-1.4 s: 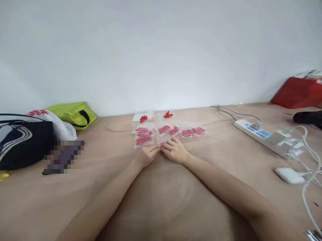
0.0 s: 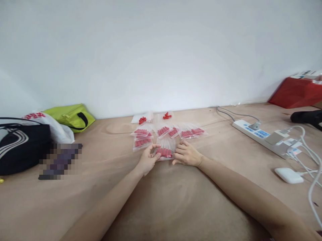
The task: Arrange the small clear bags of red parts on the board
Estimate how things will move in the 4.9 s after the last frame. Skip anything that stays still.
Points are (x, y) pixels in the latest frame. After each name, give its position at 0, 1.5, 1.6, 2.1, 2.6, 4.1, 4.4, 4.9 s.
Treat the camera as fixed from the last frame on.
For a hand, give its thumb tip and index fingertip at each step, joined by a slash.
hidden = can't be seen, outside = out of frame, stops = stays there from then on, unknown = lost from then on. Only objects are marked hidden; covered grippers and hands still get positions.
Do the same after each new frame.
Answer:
clear bag of red parts: (164, 152) (119, 149) (119, 149) (119, 149) (119, 149) (119, 149) hidden hidden
clear bag of red parts: (163, 131) (168, 141) (168, 142) (169, 143) (167, 142) (141, 140) (120, 149) (120, 148)
clear bag of red parts: (186, 134) (186, 134) (186, 134) (186, 134) (186, 134) (186, 134) (184, 135) (180, 141)
left hand: (164, 153)/(161, 147) (163, 150)/(165, 150) (161, 150)/(164, 150) (161, 151)/(164, 150) (161, 149)/(163, 149) (140, 138)/(138, 134) (116, 145)/(117, 144) (173, 146)/(175, 147)
right hand: (172, 162)/(176, 157) (179, 143)/(178, 145) (179, 144)/(178, 145) (179, 144)/(179, 145) (167, 148)/(167, 148) (184, 139)/(183, 134) (181, 138)/(178, 139) (180, 146)/(178, 145)

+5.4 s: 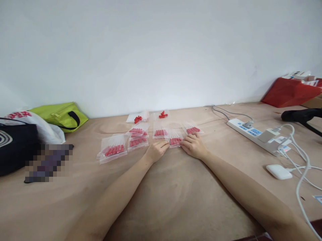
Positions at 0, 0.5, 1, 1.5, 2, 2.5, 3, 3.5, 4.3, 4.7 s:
clear bag of red parts: (160, 133) (160, 133) (160, 133) (160, 133) (160, 133) (160, 133) (161, 133) (162, 139) stops
clear bag of red parts: (175, 141) (175, 139) (174, 139) (174, 139) (174, 138) (175, 139) (180, 131) stops
left hand: (167, 147)/(170, 147) (166, 146)/(170, 145) (167, 145)/(170, 145) (166, 145)/(170, 145) (164, 144)/(168, 145) (167, 144)/(168, 145) (155, 137)/(159, 135) (159, 146)/(160, 146) (153, 145)/(156, 145) (155, 145)/(156, 146)
right hand: (181, 144)/(180, 144) (184, 142)/(182, 143) (174, 144)/(174, 145) (176, 143)/(176, 145) (183, 139)/(183, 141) (181, 144)/(182, 140) (185, 133)/(184, 134) (172, 146)/(171, 144) (173, 141)/(174, 143) (161, 144)/(162, 145)

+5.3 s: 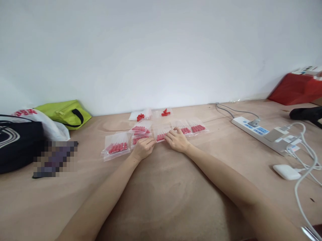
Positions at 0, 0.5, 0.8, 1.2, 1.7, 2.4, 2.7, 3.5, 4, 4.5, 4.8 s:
clear bag of red parts: (163, 137) (162, 138) (170, 129) (183, 130) stops
clear bag of red parts: (198, 128) (198, 128) (198, 128) (198, 127) (208, 121) (163, 133) (164, 135) (162, 134) (161, 135) (163, 134) (179, 122)
left hand: (155, 142)/(157, 143) (153, 143)/(154, 145) (154, 142)/(155, 136) (153, 142)/(156, 140) (154, 143)/(156, 143) (159, 140)/(161, 138) (157, 141)/(159, 140) (156, 141)/(160, 140) (153, 142)/(159, 141) (156, 142)/(159, 139) (140, 134)/(143, 129)
right hand: (166, 138)/(167, 139) (168, 141)/(173, 139) (178, 131)/(174, 131) (198, 135)/(193, 130) (212, 121)/(210, 121) (169, 137)/(167, 137) (175, 136)/(176, 139) (161, 140)/(161, 141) (170, 136)/(169, 136) (170, 136)/(169, 135) (188, 124)/(184, 122)

